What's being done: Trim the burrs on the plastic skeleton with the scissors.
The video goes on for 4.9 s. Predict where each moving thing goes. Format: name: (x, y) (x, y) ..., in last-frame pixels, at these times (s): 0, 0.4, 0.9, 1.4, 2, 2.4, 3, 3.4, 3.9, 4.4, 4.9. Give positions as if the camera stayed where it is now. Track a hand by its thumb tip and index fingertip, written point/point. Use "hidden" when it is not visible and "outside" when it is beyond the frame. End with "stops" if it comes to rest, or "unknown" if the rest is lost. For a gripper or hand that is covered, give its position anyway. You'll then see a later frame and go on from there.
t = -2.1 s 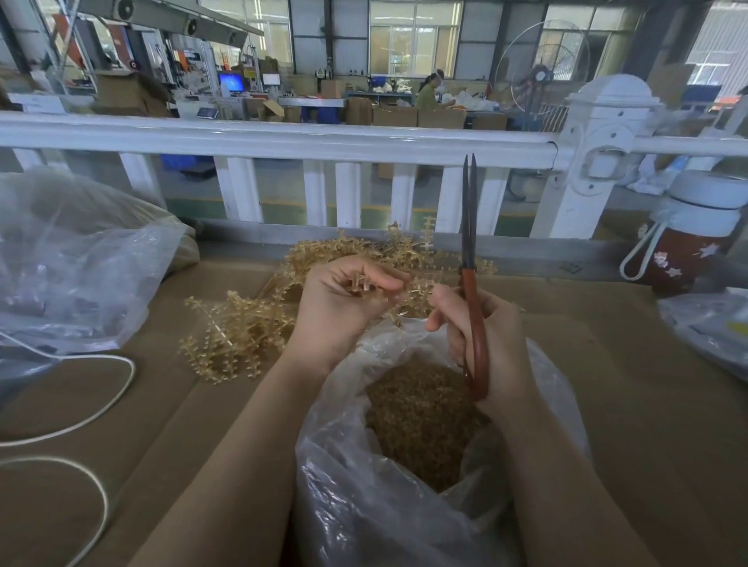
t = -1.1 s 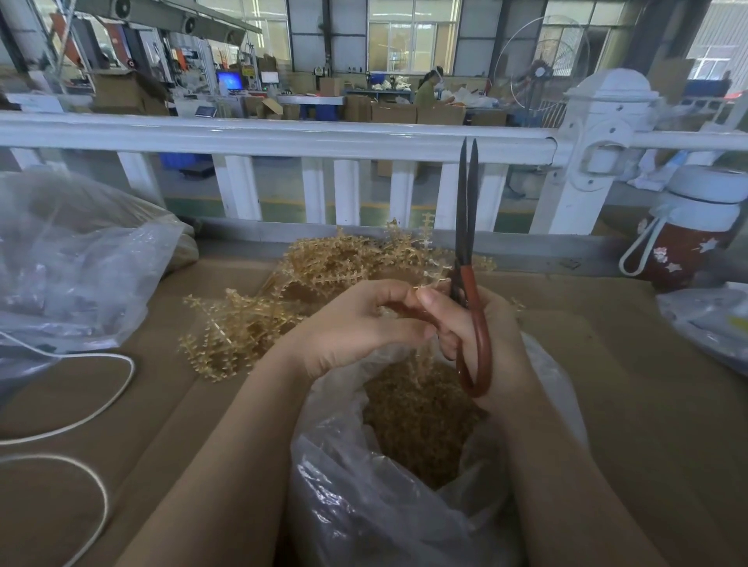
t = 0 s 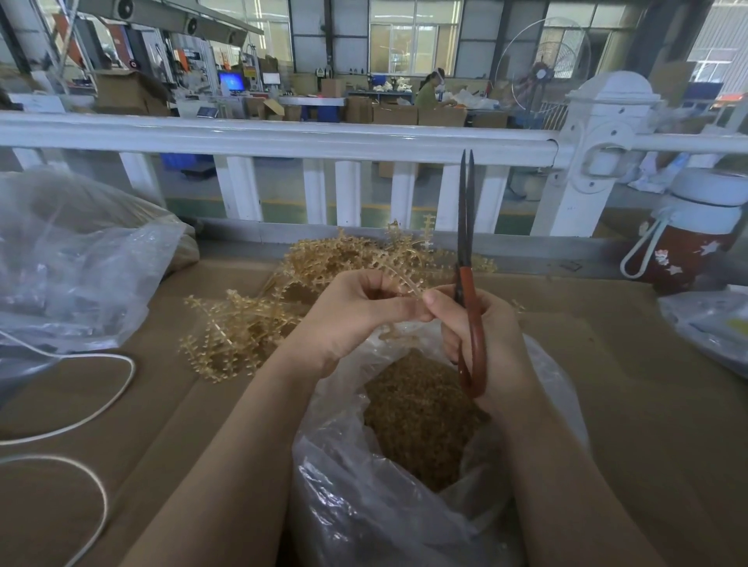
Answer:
red-handled scissors: (465, 271) (463, 273) (466, 270) (445, 278) (415, 305) (415, 305) (414, 307) (414, 308) (411, 307) (413, 305) (409, 311)
golden plastic branch skeleton: (407, 289) (404, 298) (405, 296) (390, 292) (368, 282) (370, 283) (365, 281) (363, 280) (363, 282) (351, 277) (348, 274)
left hand: (432, 310)/(411, 312) (424, 271)/(427, 307) (431, 321)/(425, 315) (405, 294)/(407, 301) (380, 274)/(386, 289) (378, 272)/(385, 290) (376, 279)/(381, 290) (372, 280)/(375, 299) (374, 285)/(374, 300) (367, 278)/(373, 288) (356, 287)/(365, 280)
right hand: (429, 295)/(424, 304) (421, 295)/(426, 301) (424, 297)/(428, 298) (408, 297)/(426, 303) (385, 335)/(412, 318) (384, 338)/(412, 324) (383, 340)/(411, 332) (383, 341)/(416, 333) (382, 338)/(410, 325) (387, 337)/(413, 330) (380, 338)/(406, 324)

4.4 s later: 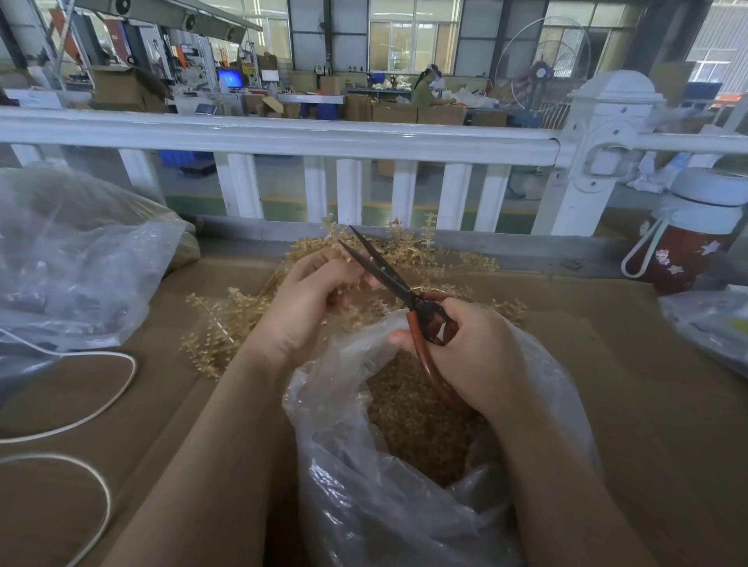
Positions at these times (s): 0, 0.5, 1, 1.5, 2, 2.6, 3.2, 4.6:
golden plastic branch skeleton: (354, 276) (351, 273) (352, 278) (356, 280) (365, 282) (367, 282) (365, 286) (371, 299)
left hand: (370, 277)/(376, 286) (358, 285)/(368, 279) (359, 296)/(372, 288) (364, 287)/(376, 284) (372, 289)/(385, 286) (369, 280)/(376, 279) (365, 285)/(371, 281) (372, 288)/(380, 280)

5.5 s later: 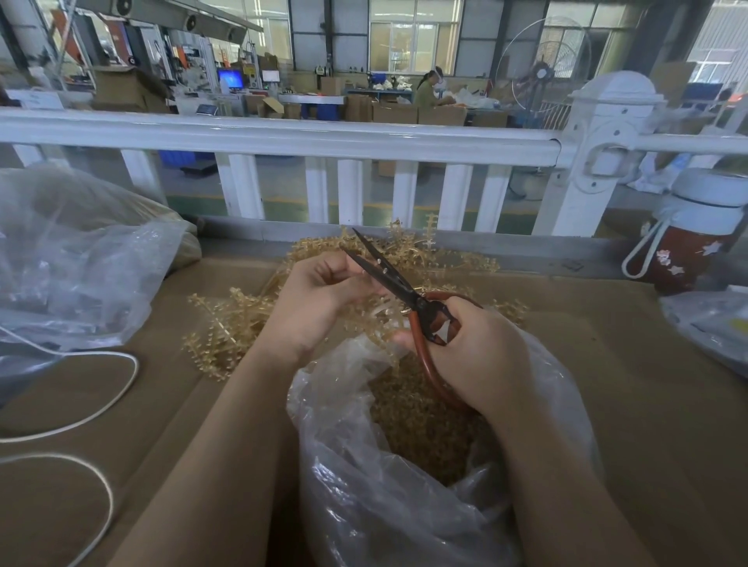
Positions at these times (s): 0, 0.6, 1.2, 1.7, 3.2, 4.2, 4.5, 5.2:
red-handled scissors: (420, 304) (419, 304) (423, 301) (421, 301) (488, 268) (468, 269) (459, 272) (416, 304)
golden plastic branch skeleton: (376, 300) (376, 302) (382, 301) (380, 301) (421, 287) (413, 291) (416, 289) (356, 270)
left hand: (381, 282)/(384, 279) (370, 274)/(380, 278) (379, 276)/(387, 278) (375, 276)/(383, 279) (426, 308)/(424, 309) (430, 320)/(427, 316) (423, 313)/(427, 314) (373, 289)/(370, 279)
right hand: (393, 332)/(421, 325) (392, 332)/(422, 330) (398, 330)/(418, 320) (395, 328)/(419, 319) (441, 282)/(447, 294) (431, 293)/(431, 293) (429, 295)/(435, 305) (390, 334)/(418, 313)

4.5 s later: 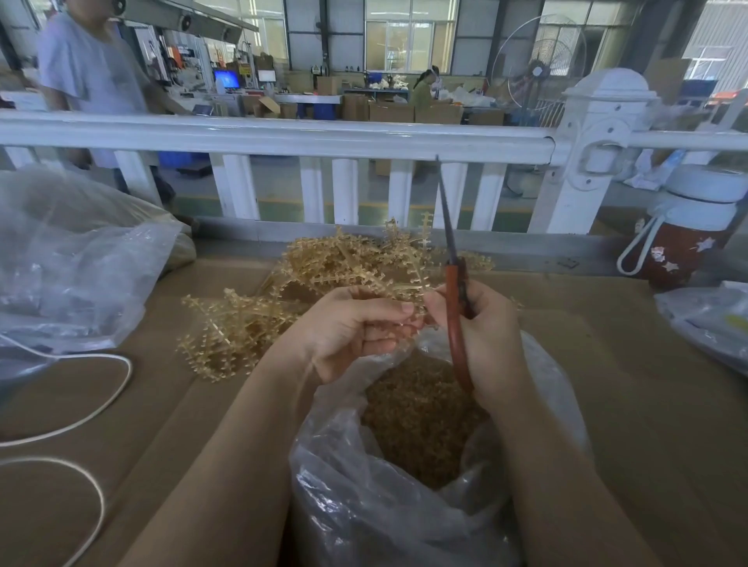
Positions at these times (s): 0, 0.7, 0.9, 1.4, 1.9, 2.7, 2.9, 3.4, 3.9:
red-handled scissors: (452, 271) (409, 303) stops
golden plastic branch skeleton: (409, 289) (348, 270) (344, 269) (344, 269) (340, 271) (336, 270) (335, 270) (333, 264) (351, 282)
left hand: (416, 312)/(420, 313) (365, 288)/(363, 279) (365, 291)/(363, 277) (364, 286)/(366, 279) (358, 290)/(361, 283) (363, 290)/(368, 280) (362, 290)/(367, 282) (351, 279)/(356, 281) (360, 293)/(360, 295)
right hand: (423, 295)/(429, 304) (383, 334)/(412, 313) (380, 336)/(414, 313) (382, 335)/(423, 328) (380, 335)/(415, 322) (379, 335)/(412, 321) (378, 336)/(409, 323) (379, 338)/(410, 326) (382, 335)/(417, 322)

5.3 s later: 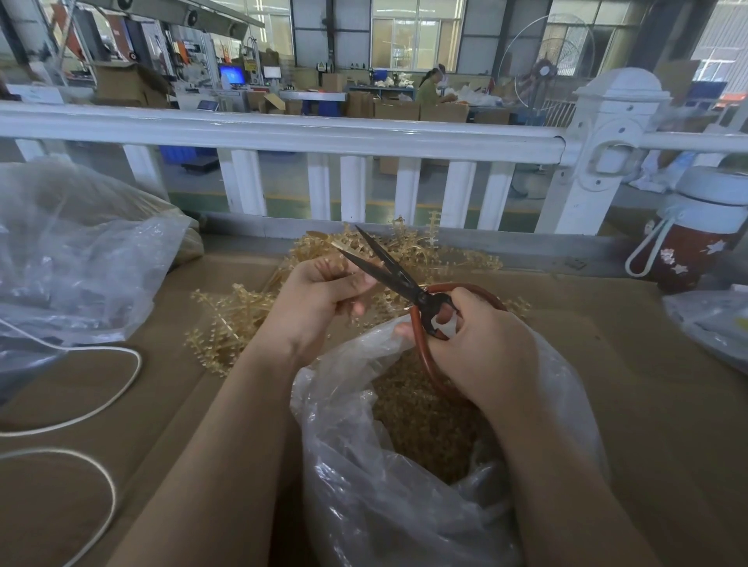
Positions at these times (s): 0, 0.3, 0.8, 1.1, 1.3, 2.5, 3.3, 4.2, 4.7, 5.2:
golden plastic branch skeleton: (372, 276) (370, 275) (372, 276) (372, 276) (362, 269) (367, 270) (385, 290) stops
left hand: (379, 279)/(384, 280) (376, 279)/(383, 281) (381, 283)/(387, 282) (377, 284)/(381, 283) (376, 282)/(384, 281) (372, 274)/(367, 272) (387, 274)/(388, 281) (379, 272)/(382, 279) (388, 275)/(392, 276) (383, 264)/(386, 260)

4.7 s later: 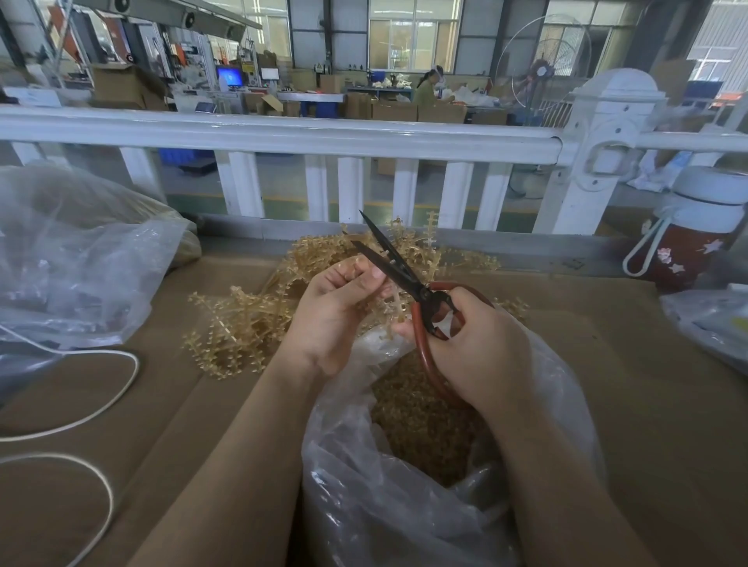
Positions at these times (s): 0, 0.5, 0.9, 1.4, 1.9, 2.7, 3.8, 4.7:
red-handled scissors: (423, 295) (422, 294) (422, 296) (421, 295) (421, 294) (428, 290) (454, 272) (421, 294)
golden plastic branch skeleton: (387, 293) (381, 294) (380, 295) (381, 295) (380, 294) (371, 282) (412, 291) (386, 281)
left hand: (386, 277)/(390, 277) (381, 265)/(385, 262) (380, 267)/(389, 268) (379, 271)/(389, 267) (377, 271)/(389, 268) (355, 262)/(359, 260) (421, 324)/(421, 318) (387, 279)/(386, 272)
right hand: (398, 322)/(431, 321) (395, 325)/(435, 330) (394, 325)/(429, 324) (392, 325)/(428, 325) (396, 323)/(450, 336) (400, 313)/(425, 317) (423, 291)/(427, 303) (392, 328)/(422, 317)

